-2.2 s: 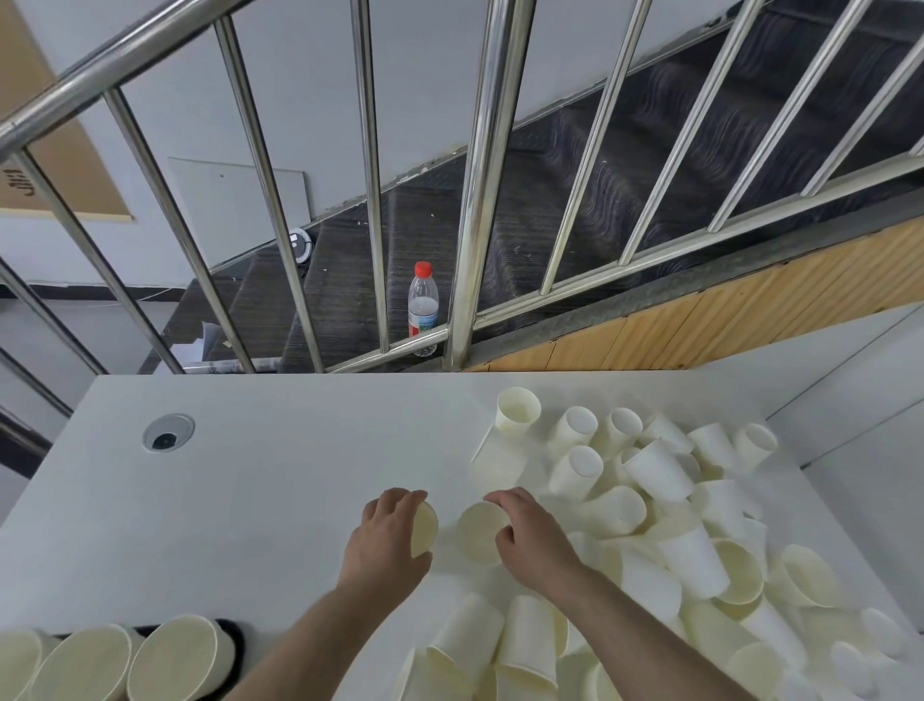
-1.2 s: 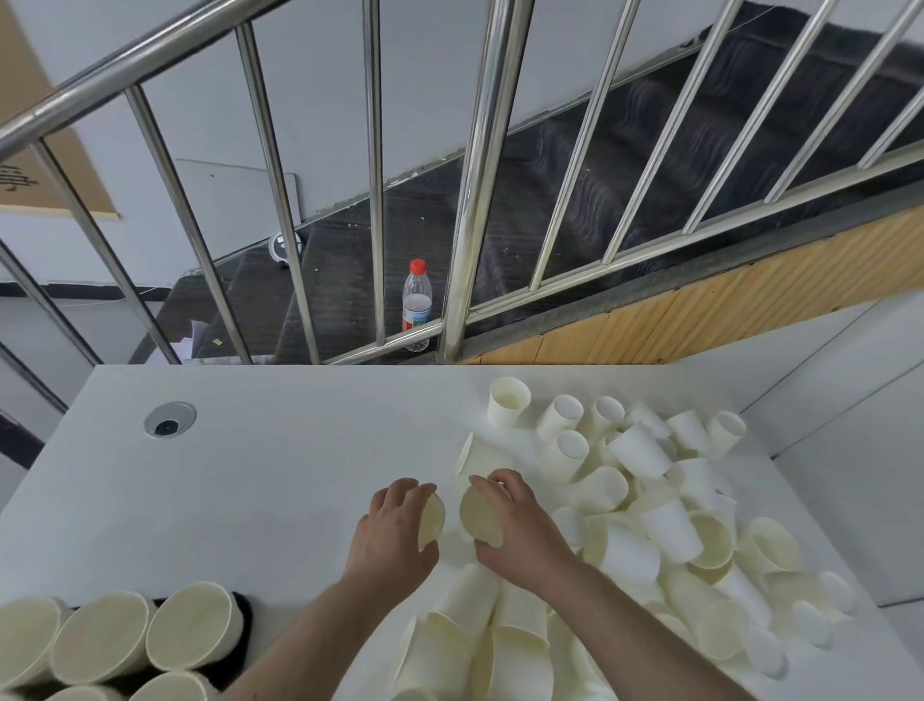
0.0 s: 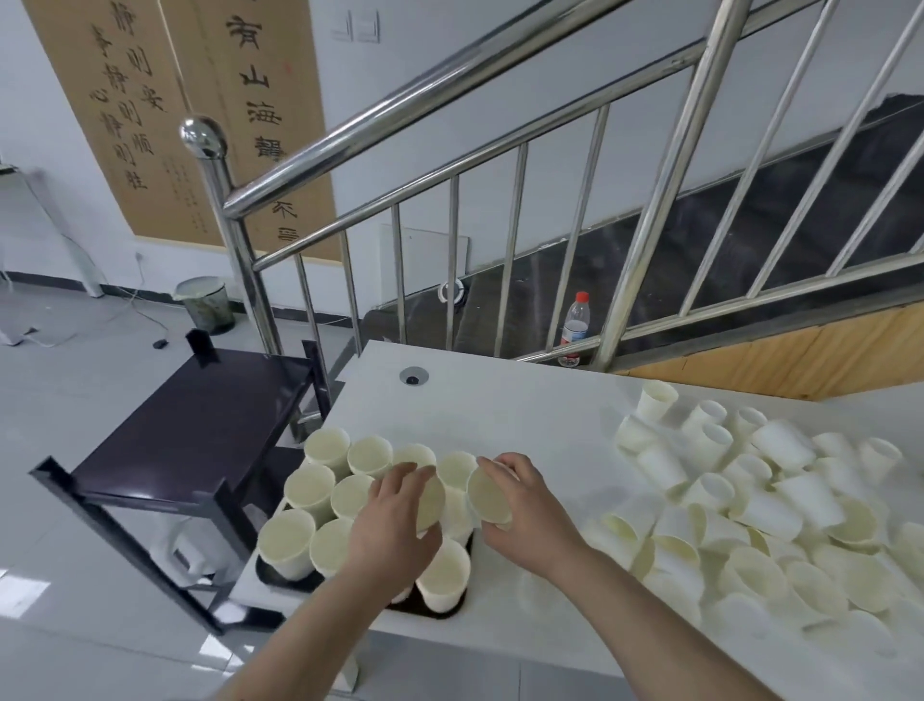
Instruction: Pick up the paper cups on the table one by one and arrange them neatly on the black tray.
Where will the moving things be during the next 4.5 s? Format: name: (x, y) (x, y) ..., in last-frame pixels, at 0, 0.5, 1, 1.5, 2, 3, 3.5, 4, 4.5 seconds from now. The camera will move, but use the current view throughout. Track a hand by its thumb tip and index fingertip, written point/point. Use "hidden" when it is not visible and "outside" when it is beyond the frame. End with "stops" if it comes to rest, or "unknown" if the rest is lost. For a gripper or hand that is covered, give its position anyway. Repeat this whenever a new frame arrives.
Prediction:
white paper cup: (427, 502) (314, 442) (321, 427) (330, 445) stops
white paper cup: (488, 496) (378, 454) (367, 439) (365, 457) stops
left hand: (438, 517)/(432, 458) (316, 449)/(314, 402) (323, 432)/(324, 391) (332, 449)/(335, 412) (336, 448)/(339, 411) (576, 503)/(579, 457) (626, 482)/(626, 442) (615, 436)/(612, 407) (611, 435)/(608, 410)
right hand: (487, 517)/(478, 453) (366, 469)/(370, 416) (358, 447)/(361, 402) (348, 462)/(362, 423) (355, 461)/(368, 423) (619, 523)/(620, 475) (680, 509)/(682, 469) (658, 461)/(665, 430) (647, 465)/(666, 428)

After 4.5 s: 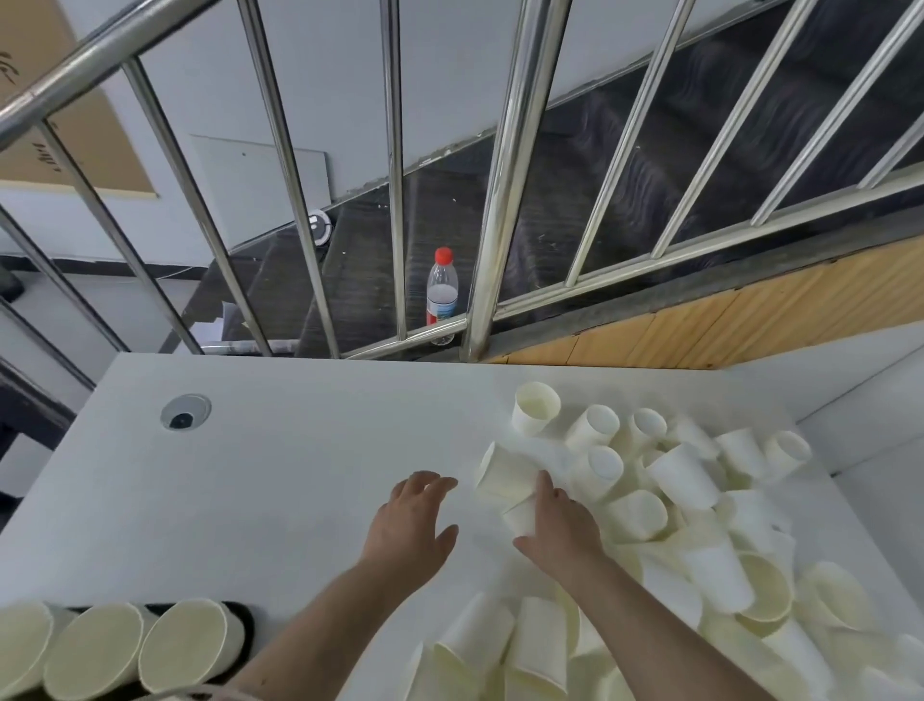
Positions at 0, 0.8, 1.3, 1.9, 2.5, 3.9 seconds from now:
white paper cup: (524, 516) (474, 512) (419, 497) (424, 499) (424, 507) outside
white paper cup: (505, 473) (505, 473) (505, 456) (485, 476) (482, 504) outside
left hand: (457, 515)/(455, 467) (481, 524)/(457, 469) (432, 508)/(409, 454) (437, 511)/(416, 455) (436, 519)/(418, 462) outside
right hand: (517, 528)/(545, 463) (480, 548)/(486, 482) (506, 477)/(520, 429) (479, 507)/(491, 443) (476, 525)/(474, 463) outside

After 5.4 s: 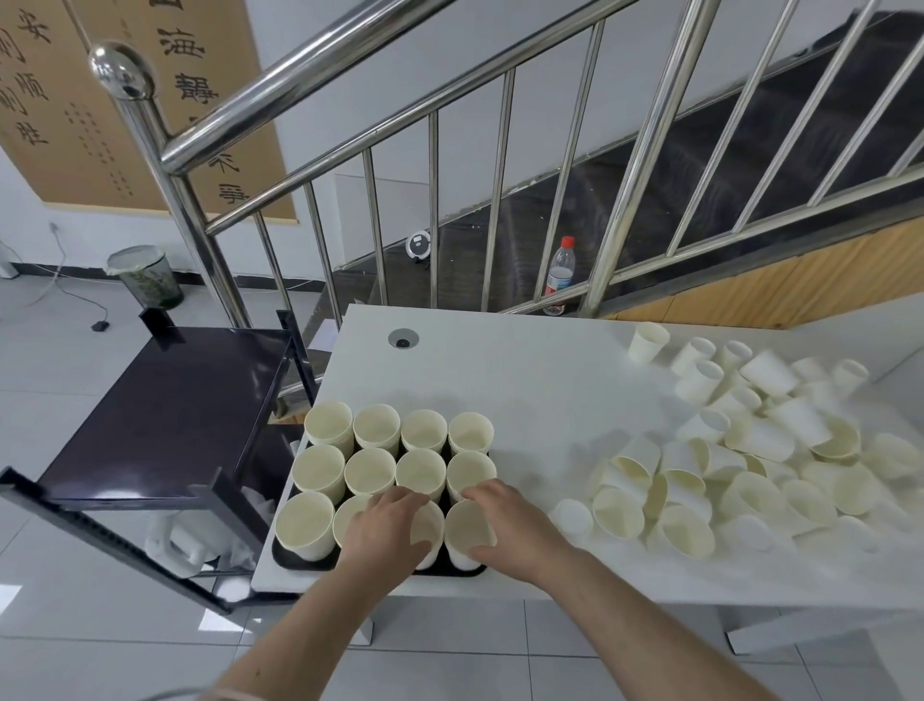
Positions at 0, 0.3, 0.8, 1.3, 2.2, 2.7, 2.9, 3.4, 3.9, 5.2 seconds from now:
white paper cup: (570, 522) (570, 522) (570, 522) (579, 523) (576, 447) (566, 473) (561, 484) (562, 488) (535, 494) (313, 520)
white paper cup: (618, 513) (618, 513) (618, 513) (618, 513) (618, 513) (618, 513) (613, 508) (607, 505) (596, 492) (353, 526)
left hand: (429, 533)/(430, 486) (478, 512)/(476, 466) (602, 531)/(590, 482) (589, 533)/(580, 487) (585, 469)/(559, 417) (579, 493)/(562, 434) (568, 502)/(559, 449) (573, 507)/(561, 445) (558, 521)/(530, 443) (315, 537)/(303, 468)
right hand: (471, 542)/(460, 484) (512, 531)/(500, 473) (640, 535)/(622, 477) (629, 525)/(611, 476) (612, 448)/(603, 447) (613, 483)/(593, 459) (615, 526)/(598, 469) (615, 523)/(591, 468) (604, 516)/(577, 452) (350, 540)/(340, 479)

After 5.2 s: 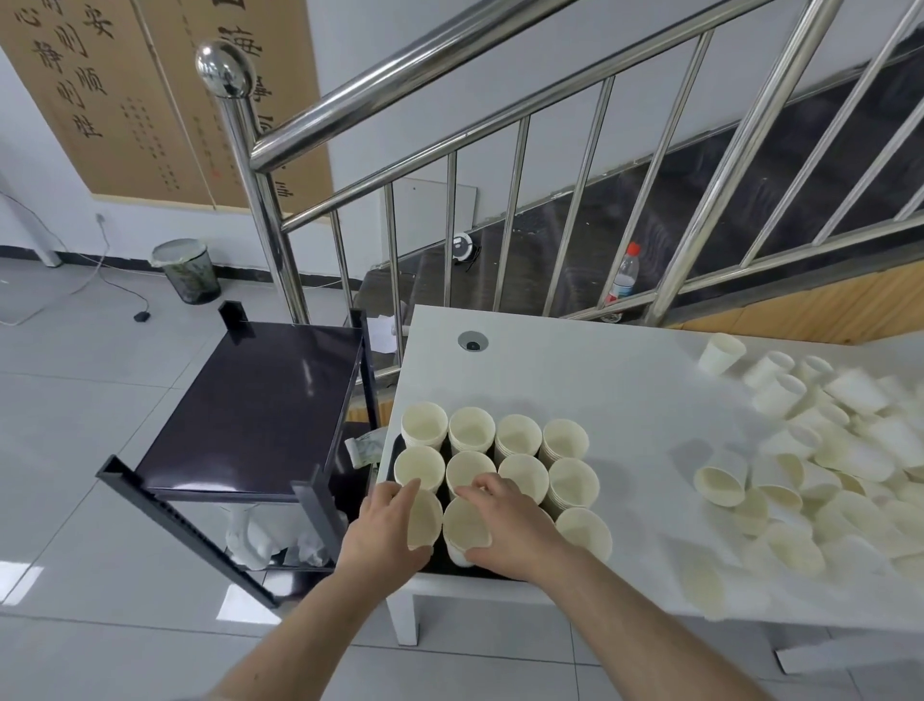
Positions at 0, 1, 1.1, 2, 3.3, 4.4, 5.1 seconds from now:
white paper cup: (422, 520) (403, 523) stops
white paper cup: (722, 478) (722, 478) (722, 478) (722, 478) (688, 449) (670, 449) (674, 446)
white paper cup: (774, 480) (774, 480) (774, 480) hidden hidden (724, 451) (713, 445)
left hand: (433, 538)/(416, 469) (499, 520)/(490, 469) (524, 524)/(518, 477) (736, 533)/(719, 481) (714, 454)/(699, 404) (688, 454)/(675, 409) (686, 453)/(676, 407)
right hand: (469, 544)/(452, 481) (527, 530)/(514, 476) (552, 537)/(545, 479) (783, 531)/(776, 475) (709, 424)/(693, 422) (754, 438)/(738, 443) (721, 454)/(705, 414)

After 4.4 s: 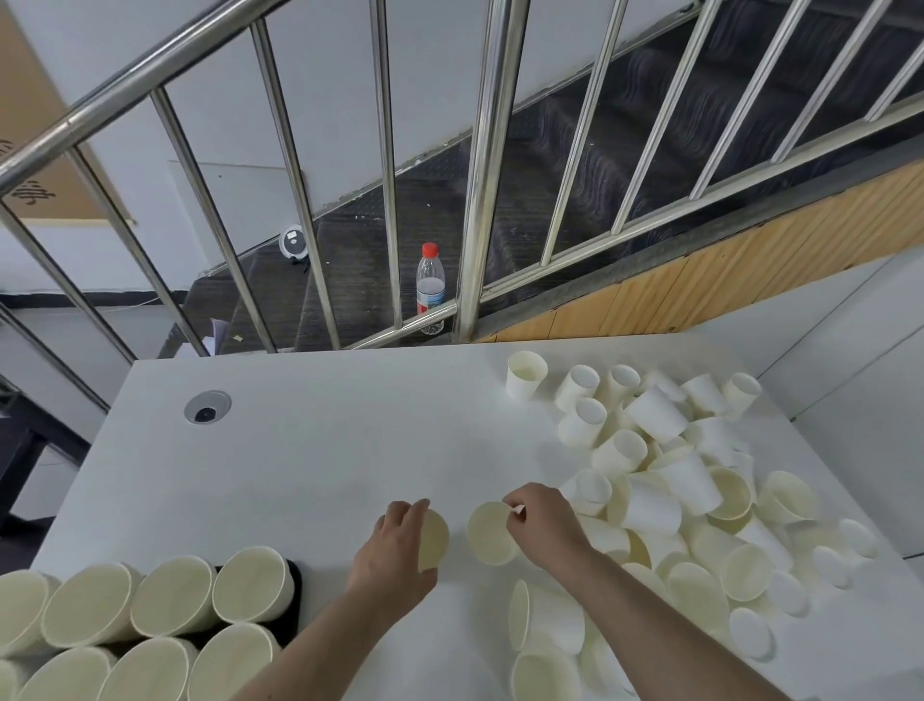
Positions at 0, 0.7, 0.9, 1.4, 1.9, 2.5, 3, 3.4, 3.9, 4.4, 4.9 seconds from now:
white paper cup: (430, 539) (427, 540) (419, 554) (267, 693) outside outside outside outside outside outside hidden
white paper cup: (494, 532) (473, 532) (471, 539) (339, 658) outside outside outside outside outside outside hidden
left hand: (434, 559)/(426, 491) (427, 562)/(423, 492) (423, 576)/(410, 500) outside/(241, 628) outside outside outside outside outside/(147, 638) (450, 646)/(444, 568) (475, 496)/(469, 442)
right hand: (521, 514)/(508, 520) (475, 551)/(464, 491) (469, 561)/(457, 494) (342, 690)/(313, 595) outside outside outside outside (225, 689)/(215, 598) (518, 606)/(515, 531) (529, 480)/(535, 437)

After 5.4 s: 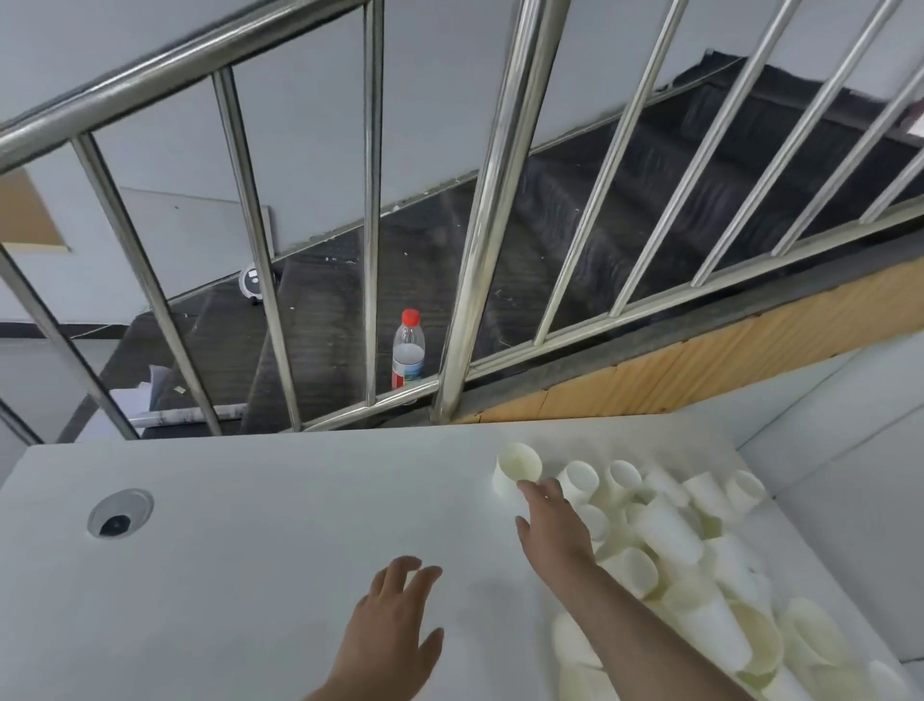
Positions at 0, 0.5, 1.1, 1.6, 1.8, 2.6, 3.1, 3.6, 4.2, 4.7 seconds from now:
white paper cup: (515, 471) (499, 483) (446, 596) (455, 595) (455, 595) (455, 595) (455, 595) (462, 596) (471, 689) outside
white paper cup: (589, 526) (589, 526) (589, 526) (589, 526) (565, 539) (488, 564) (516, 566) (508, 583) (511, 625) outside
left hand: (448, 615)/(446, 550) (441, 585)/(436, 524) (447, 616)/(436, 533) (443, 624)/(435, 540) (454, 620)/(439, 537) (492, 595)/(474, 511) (488, 610)/(462, 520) (450, 613)/(457, 544) (468, 677)/(449, 578) outside
right hand: (518, 510)/(520, 482) (506, 501)/(512, 501) (462, 610)/(454, 589) (572, 536)/(571, 495) (579, 538)/(567, 509) (515, 521)/(515, 509) (547, 559)/(529, 548) (503, 616)/(501, 537) (510, 669)/(505, 572) outside

